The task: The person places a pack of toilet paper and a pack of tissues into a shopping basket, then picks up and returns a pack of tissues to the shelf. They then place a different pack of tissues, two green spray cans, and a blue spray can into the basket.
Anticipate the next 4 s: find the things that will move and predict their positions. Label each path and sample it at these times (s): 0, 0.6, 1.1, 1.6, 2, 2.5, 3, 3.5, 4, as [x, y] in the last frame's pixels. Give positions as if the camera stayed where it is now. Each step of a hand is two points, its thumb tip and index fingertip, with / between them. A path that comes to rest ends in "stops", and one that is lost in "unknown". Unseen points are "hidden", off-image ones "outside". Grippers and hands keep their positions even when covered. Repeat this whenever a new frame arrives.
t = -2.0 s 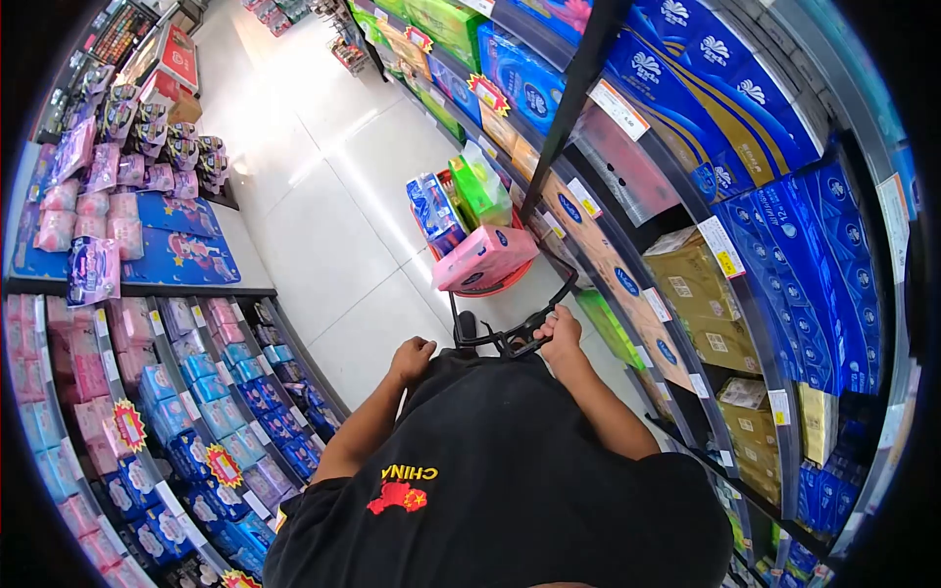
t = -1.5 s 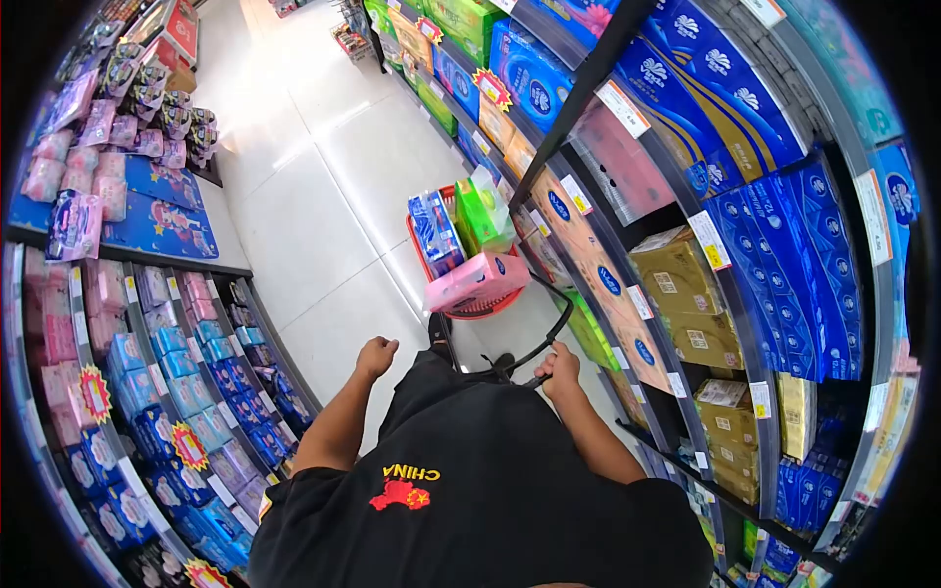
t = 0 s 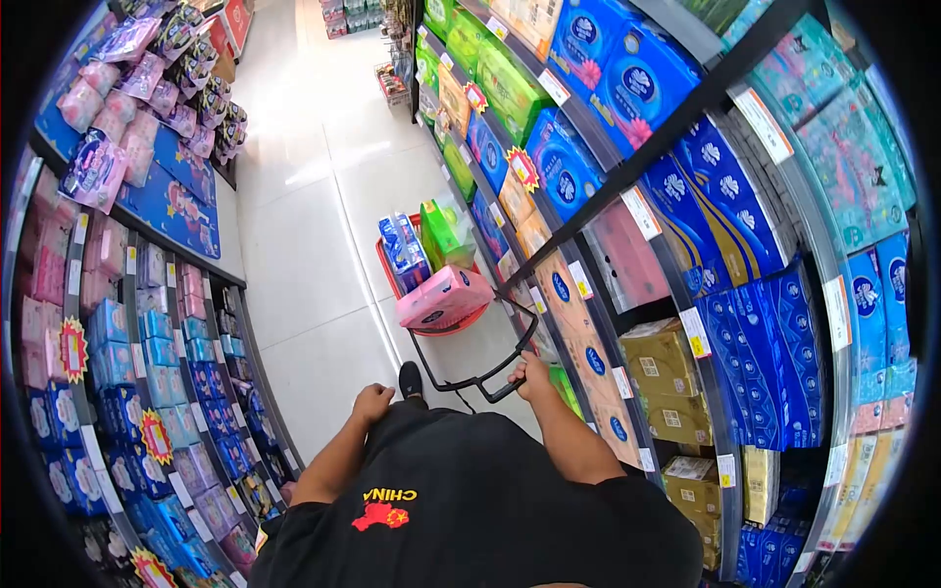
red wheeled shopping basket: [437, 284] [415, 249] [427, 203] [426, 158] [412, 138] [395, 115] [388, 103] stops
left hand: [392, 389]/[387, 395] [333, 371]/[332, 381] [391, 260]/[388, 272] [437, 234]/[426, 227] [421, 221]/[416, 217] [408, 176]/[403, 180] [389, 171]/[384, 172] [381, 173]/[376, 174] [383, 175]/[377, 176]
right hand: [522, 352]/[524, 356] [501, 310]/[501, 316] [469, 253]/[466, 258] [443, 214]/[441, 216] [437, 194]/[435, 198] [456, 162]/[455, 171] [558, 128]/[549, 131] [584, 143]/[567, 147] [577, 145]/[567, 147]

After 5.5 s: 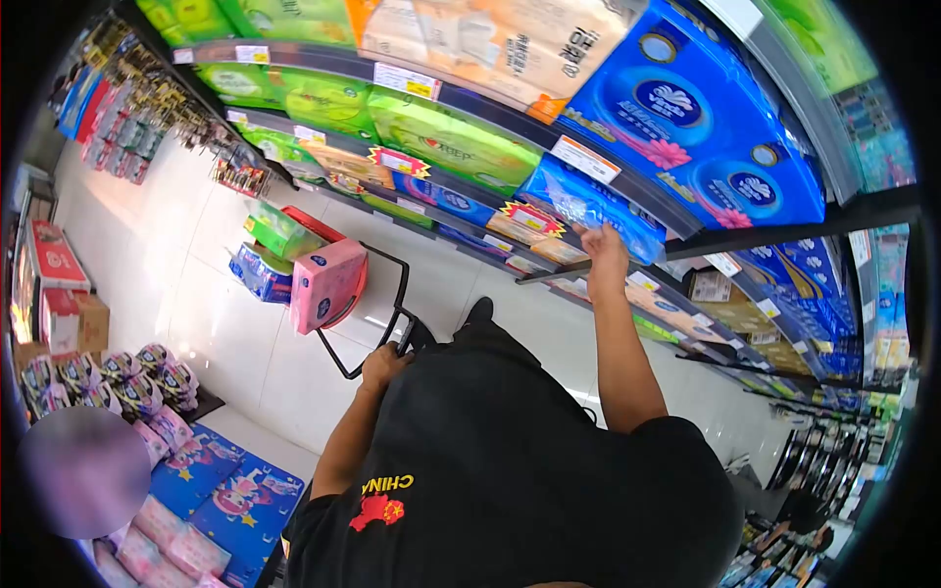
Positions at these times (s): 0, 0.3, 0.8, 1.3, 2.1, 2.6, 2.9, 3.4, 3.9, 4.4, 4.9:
blue Vinda tissue multipack: [594, 210] [591, 221] [589, 240] [588, 251] [591, 207] [581, 202] [575, 205] [574, 202] [574, 202] [574, 202] [587, 209]
left hand: [411, 355]/[397, 355] [407, 356]/[393, 356] [409, 355]/[395, 352] [407, 359]/[394, 355] [403, 360]/[390, 356] [404, 365]/[392, 362] [405, 366]/[394, 363] [407, 369]/[393, 368] [420, 364]/[406, 364] stops
right hand: [607, 224]/[591, 235] [596, 249]/[588, 247] [603, 281]/[591, 276] [597, 291]/[589, 283] [610, 232]/[597, 245] [620, 200]/[602, 209] [614, 223]/[633, 208] [597, 208]/[618, 178] [605, 207]/[622, 183] [609, 216]/[628, 189] [535, 356]/[533, 346]

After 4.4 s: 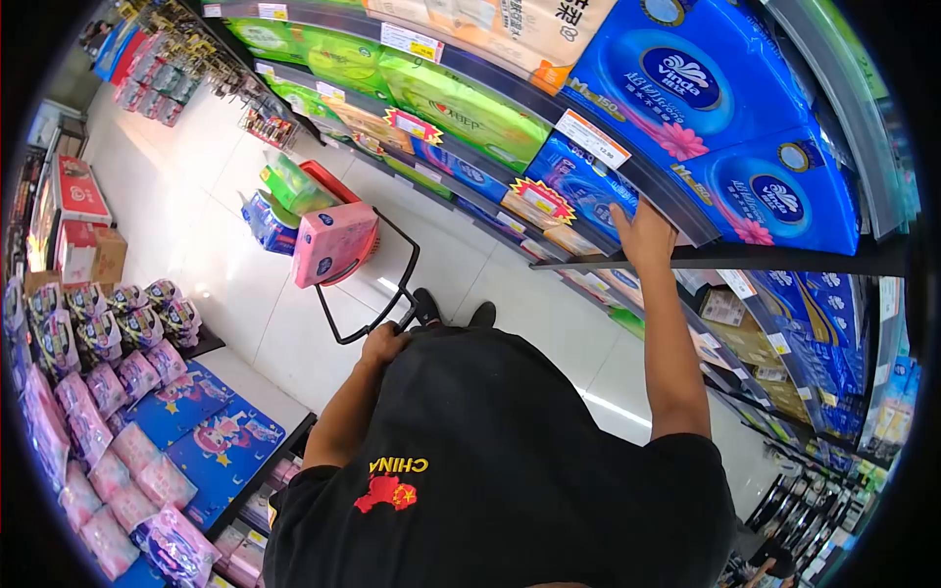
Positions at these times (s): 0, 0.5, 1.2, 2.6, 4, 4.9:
pink tissue multipack: [335, 243] [335, 243] [335, 243] [327, 233] [403, 255] [645, 393]
left hand: [409, 336]/[398, 334] [403, 332]/[392, 332] [411, 329]/[398, 330] [299, 249]/[283, 250] [387, 290]/[395, 271] [647, 484]/[661, 480]
right hand: [617, 208]/[642, 181] [522, 344]/[523, 334] [544, 325]/[541, 323] [504, 339]/[508, 337] [514, 321]/[508, 316] [645, 393]/[630, 382]

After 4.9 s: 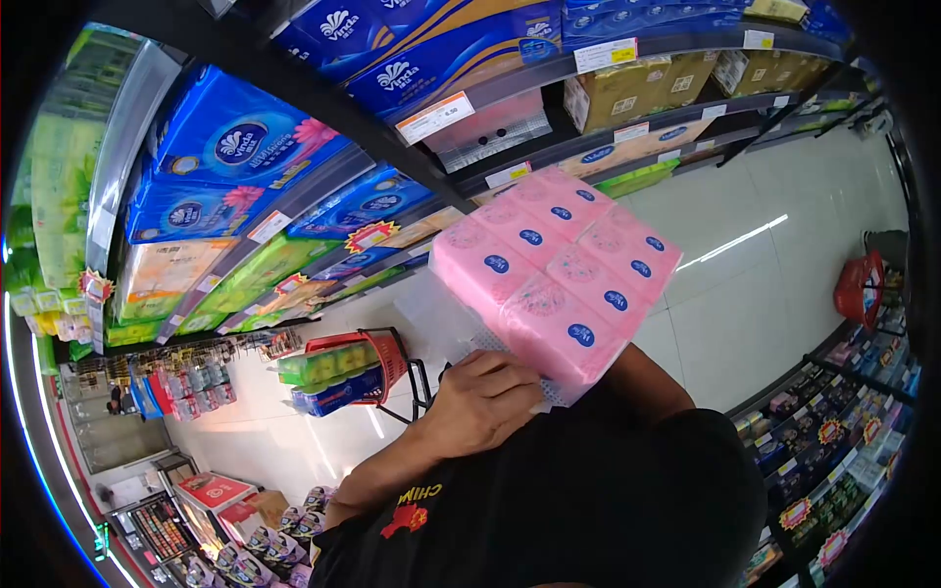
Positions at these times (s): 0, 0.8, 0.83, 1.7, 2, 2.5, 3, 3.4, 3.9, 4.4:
pink tissue multipack: [556, 276] [520, 206] [519, 202] [520, 168] [508, 157] [498, 127] [500, 135] stops
left hand: [532, 404]/[537, 391] [560, 308]/[554, 301] [562, 302]/[555, 296] [614, 196]/[607, 192] [579, 181]/[574, 171] [495, 196]/[480, 161] [419, 348]/[404, 344] [402, 366]/[389, 370] [384, 394]/[377, 400] [423, 378]/[424, 382]
right hand: [557, 276]/[533, 282] [534, 183]/[508, 186] [533, 180]/[507, 183] [524, 182]/[504, 188] [515, 172]/[495, 179] [559, 107]/[545, 105] [559, 118]/[565, 97] [561, 138]/[568, 123] [564, 319]/[568, 314] [518, 312]/[524, 308]

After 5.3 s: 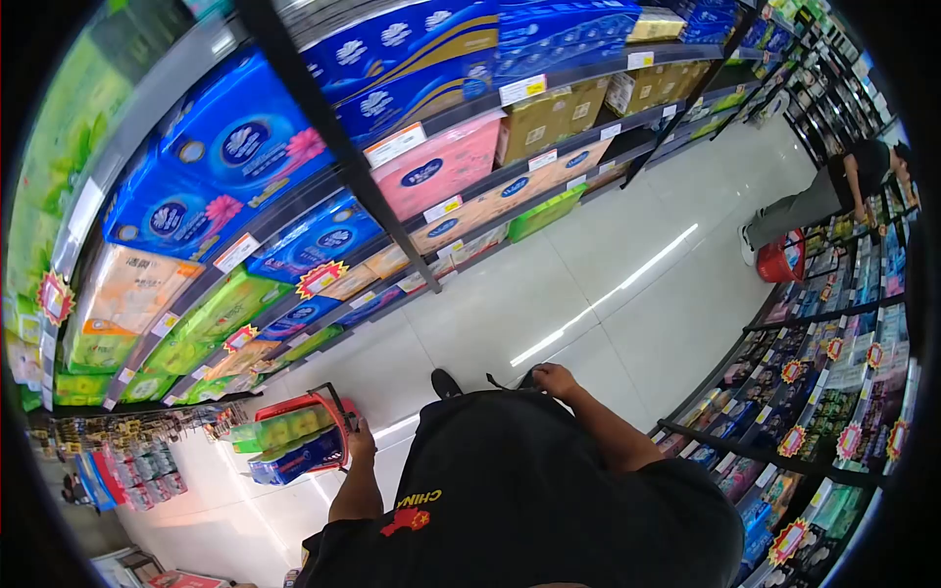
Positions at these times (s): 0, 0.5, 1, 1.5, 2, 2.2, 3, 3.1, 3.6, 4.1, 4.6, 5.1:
red wheeled shopping basket: [319, 434] [370, 427] [401, 383] [422, 353] [451, 354] [480, 343] [546, 279] [554, 273] [598, 243] [613, 237] [626, 228] [619, 234]
left hand: [361, 418]/[361, 426] [421, 404]/[424, 418] [491, 328]/[492, 339] [510, 282]/[512, 291] [531, 303]/[530, 308] [587, 283]/[576, 296] [636, 179]/[628, 194] [644, 173]/[632, 187] [696, 155]/[682, 166] [701, 212]/[694, 222] [694, 249]/[689, 262] [675, 251]/[669, 264]
right hand: [535, 373]/[534, 374] [627, 365]/[622, 367] [626, 351]/[623, 353] [663, 249]/[658, 256] [691, 213]/[687, 217] [708, 212]/[707, 216] [687, 177]/[680, 180] [692, 171]/[683, 173] [693, 169]/[684, 175] [704, 149]/[707, 156] [719, 140]/[721, 147] [726, 157]/[728, 155]

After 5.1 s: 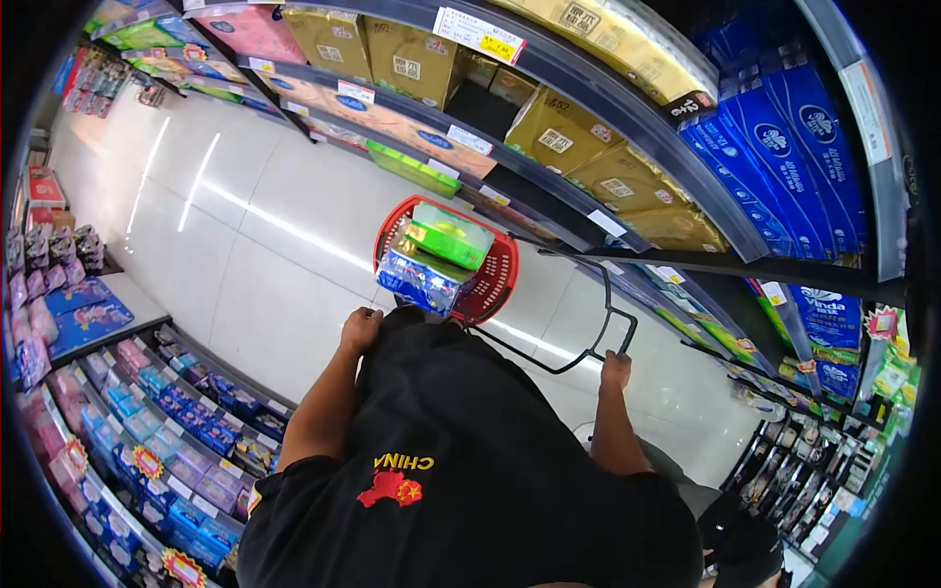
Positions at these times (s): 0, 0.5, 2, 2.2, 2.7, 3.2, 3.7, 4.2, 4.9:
gold tissue pack: [416, 250] [416, 250] [413, 233] [412, 229] [409, 233] [392, 216] [355, 215] [494, 230] [500, 172]
left hand: [380, 312]/[372, 315] [374, 286]/[368, 292] [411, 238]/[396, 232] [408, 237]/[392, 226] [403, 238]/[401, 241] [387, 220]/[383, 224] [355, 209]/[349, 216] [544, 305]/[534, 295] [461, 267]/[486, 246]
right hand: [607, 349]/[619, 352] [629, 148]/[650, 113] [688, 125]/[701, 115] [663, 117]/[669, 100] [651, 112]/[668, 104] [604, 92]/[637, 77] [627, 111]/[645, 94] [537, 227]/[473, 228] [536, 182]/[497, 164]

